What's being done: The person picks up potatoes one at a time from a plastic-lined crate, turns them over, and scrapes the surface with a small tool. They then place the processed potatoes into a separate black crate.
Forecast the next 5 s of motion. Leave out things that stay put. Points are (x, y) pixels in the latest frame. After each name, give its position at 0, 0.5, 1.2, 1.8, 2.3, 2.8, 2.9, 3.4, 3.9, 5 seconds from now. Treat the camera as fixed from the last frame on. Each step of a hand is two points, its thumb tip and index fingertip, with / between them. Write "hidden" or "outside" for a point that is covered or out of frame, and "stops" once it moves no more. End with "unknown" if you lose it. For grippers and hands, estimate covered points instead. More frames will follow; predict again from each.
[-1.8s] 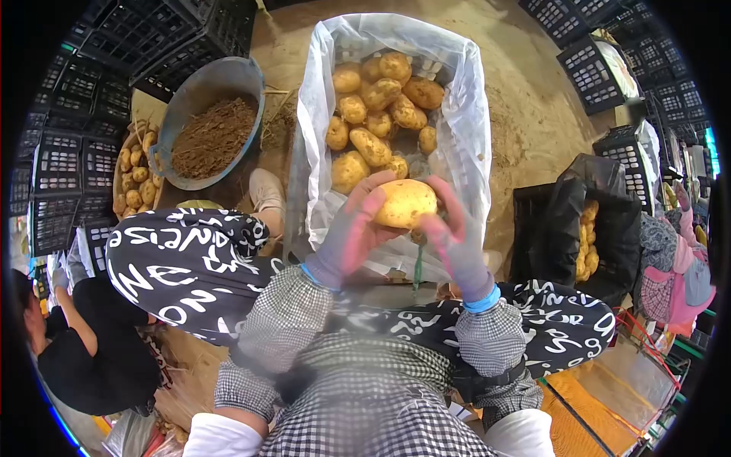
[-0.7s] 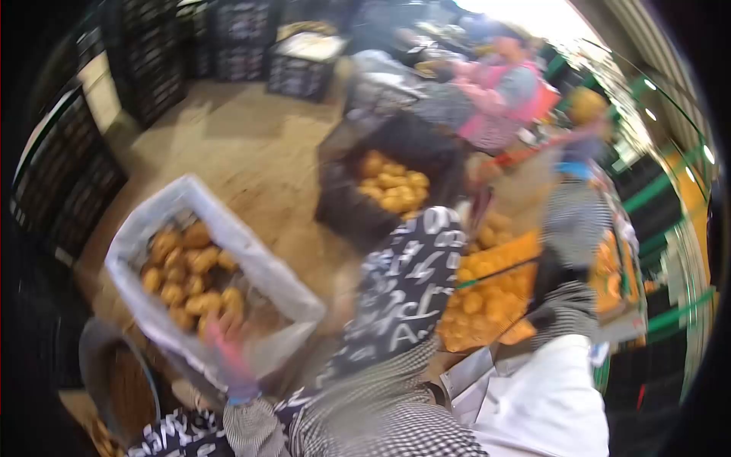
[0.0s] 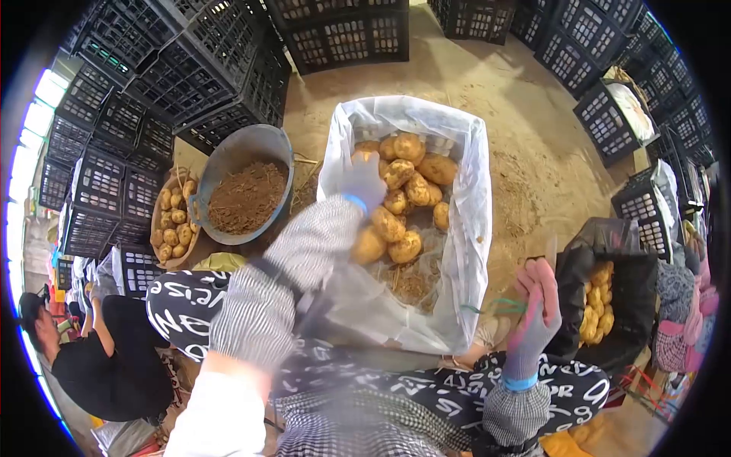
small round yellow potato: (377, 197) (389, 205) (389, 294) (397, 293) (396, 306) (407, 301) (404, 304) (405, 299) (410, 291) (390, 284)
small scraping knife with green cord: (546, 260) (471, 257) (399, 272) hidden hidden hidden hidden hidden hidden (384, 293)
left hand: (380, 179)/(372, 157) (383, 194)/(395, 198) (353, 282)/(388, 287) (366, 286)/(385, 291) (381, 285)/(391, 288) (388, 306)/(395, 299) (388, 303)/(392, 303) (384, 303)/(395, 302) (386, 289)/(400, 281) (383, 303)/(381, 265)
right hand: (538, 285)/(538, 264) (472, 281)/(476, 256) (371, 321)/(394, 279) (376, 316)/(393, 280) (354, 337)/(359, 298) (395, 329)/(402, 286) (389, 329)/(395, 290) (386, 327)/(400, 283) (380, 312)/(395, 277) (405, 309)/(399, 286)

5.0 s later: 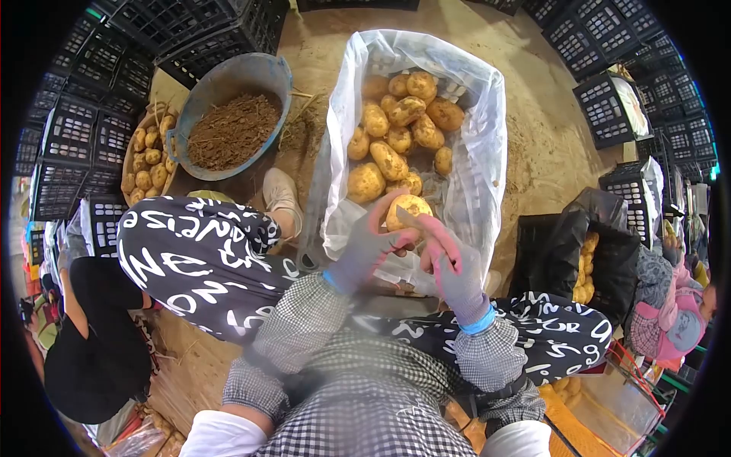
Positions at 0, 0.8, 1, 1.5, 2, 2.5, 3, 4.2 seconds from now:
small round yellow potato: (408, 215) (411, 216) (410, 213) (405, 217) (405, 217) (408, 221) (436, 235) (431, 245)
left hand: (416, 231)/(405, 192) (419, 229)/(408, 195) (414, 217)/(408, 194) (391, 203)/(412, 204) (391, 204)/(411, 209) (396, 207)/(413, 212) (429, 240)/(436, 219) (414, 220)/(448, 246)
right hand: (438, 239)/(430, 214) (443, 232)/(435, 210) (448, 231)/(441, 209) (438, 241)/(430, 216) (435, 247)/(429, 219) (437, 250)/(430, 224) (445, 241)/(456, 218) (462, 244)/(447, 224)

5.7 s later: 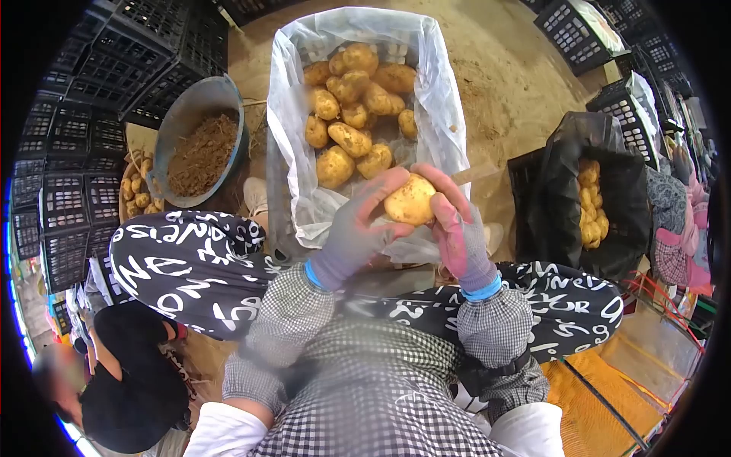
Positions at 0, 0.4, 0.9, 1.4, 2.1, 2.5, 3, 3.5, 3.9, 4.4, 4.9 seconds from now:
small round yellow potato: (410, 200) (410, 203) (403, 213) (410, 195) (579, 182) hidden hidden hidden hidden hidden hidden
long yellow potato: (349, 139) (349, 139) (349, 139) (349, 139) (349, 139) (364, 137) (409, 171) (407, 179) (419, 181) (427, 178) (428, 186)
small scraping knife with green cord: (466, 177) (454, 185) (447, 189) (466, 181) (585, 185) (590, 169) hidden hidden hidden hidden hidden
left hand: (406, 221)/(402, 180) (386, 196)/(397, 181) (394, 204)/(395, 188) (412, 220)/(398, 173) (359, 138)/(352, 111) (366, 151)/(375, 133) (411, 178)/(390, 139) (397, 171)/(393, 150) (416, 190)/(412, 156) (427, 211)/(417, 150) (426, 204)/(421, 165)
right hand: (440, 197)/(425, 169) (450, 192)/(418, 177) (419, 205)/(406, 190) (450, 189)/(424, 171) (596, 184)/(586, 173) (586, 175)/(584, 155) (413, 202)/(433, 160) (407, 212)/(429, 168) (421, 207)/(435, 162) (439, 194)/(448, 158) (430, 212)/(453, 160)

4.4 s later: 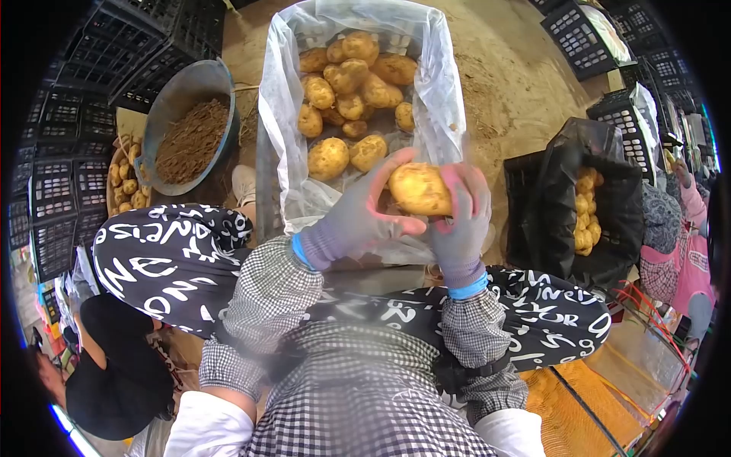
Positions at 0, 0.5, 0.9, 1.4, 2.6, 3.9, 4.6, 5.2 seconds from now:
long yellow potato: (421, 190) (422, 198) (428, 195) (423, 197) (414, 193) (385, 173) (373, 167) (382, 169)
small scraping knife with green cord: hidden hidden hidden (459, 164) (440, 165) (384, 187) (418, 167) (442, 158)
left hand: (420, 227)/(413, 157) (419, 219)/(416, 173) (420, 219)/(414, 155) (410, 204)/(410, 162) (401, 179)/(399, 158) (384, 201)/(378, 146) (381, 190)/(362, 144) (361, 165)/(369, 152)
right hand: (434, 204)/(447, 168) (422, 226)/(451, 168) (431, 225)/(444, 182) (424, 224)/(448, 181) (420, 223)/(439, 181) (408, 207)/(398, 176) (422, 198)/(422, 160) (430, 191)/(436, 157)

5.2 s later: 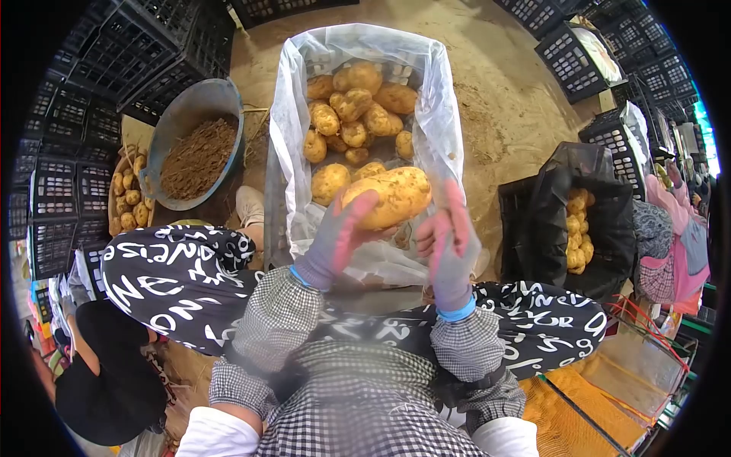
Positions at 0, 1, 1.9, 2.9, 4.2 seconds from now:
long yellow potato: (387, 198) (387, 194) (388, 203) (399, 222) hidden
small scraping knife with green cord: (442, 187) (404, 204) (445, 178) (473, 174) (568, 179)
left hand: (369, 193)/(375, 181) (352, 177)/(383, 183) (357, 191)/(391, 204) (367, 193)/(403, 202) (344, 186)/(338, 156)
right hand: (431, 218)/(437, 186) (413, 232)/(404, 206) (419, 218)/(433, 178) (453, 201)/(455, 185) (558, 208)/(557, 178)

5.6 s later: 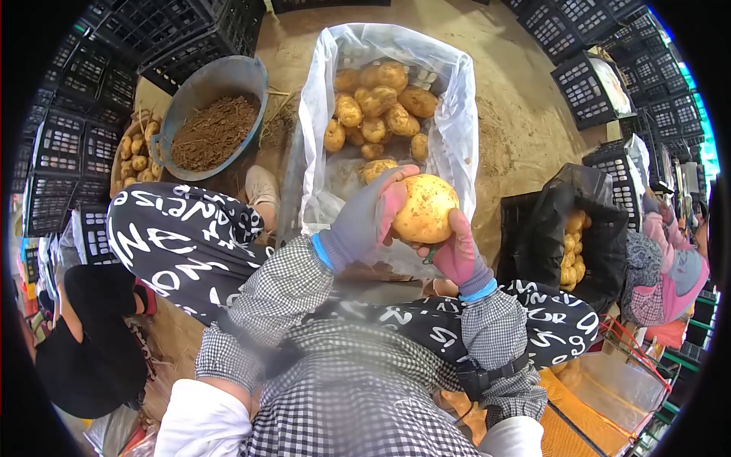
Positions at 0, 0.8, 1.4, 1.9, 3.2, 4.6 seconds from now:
left hand: (403, 189)/(410, 174) (401, 194)/(403, 171) (408, 208)/(413, 173) (407, 195)/(413, 186) (408, 242)/(401, 168) (399, 180)/(398, 149)
right hand: (459, 204)/(427, 193) (457, 197)/(426, 193) (459, 201)/(433, 196) (472, 206)/(434, 201) (467, 205)/(466, 176) (506, 205)/(501, 187)

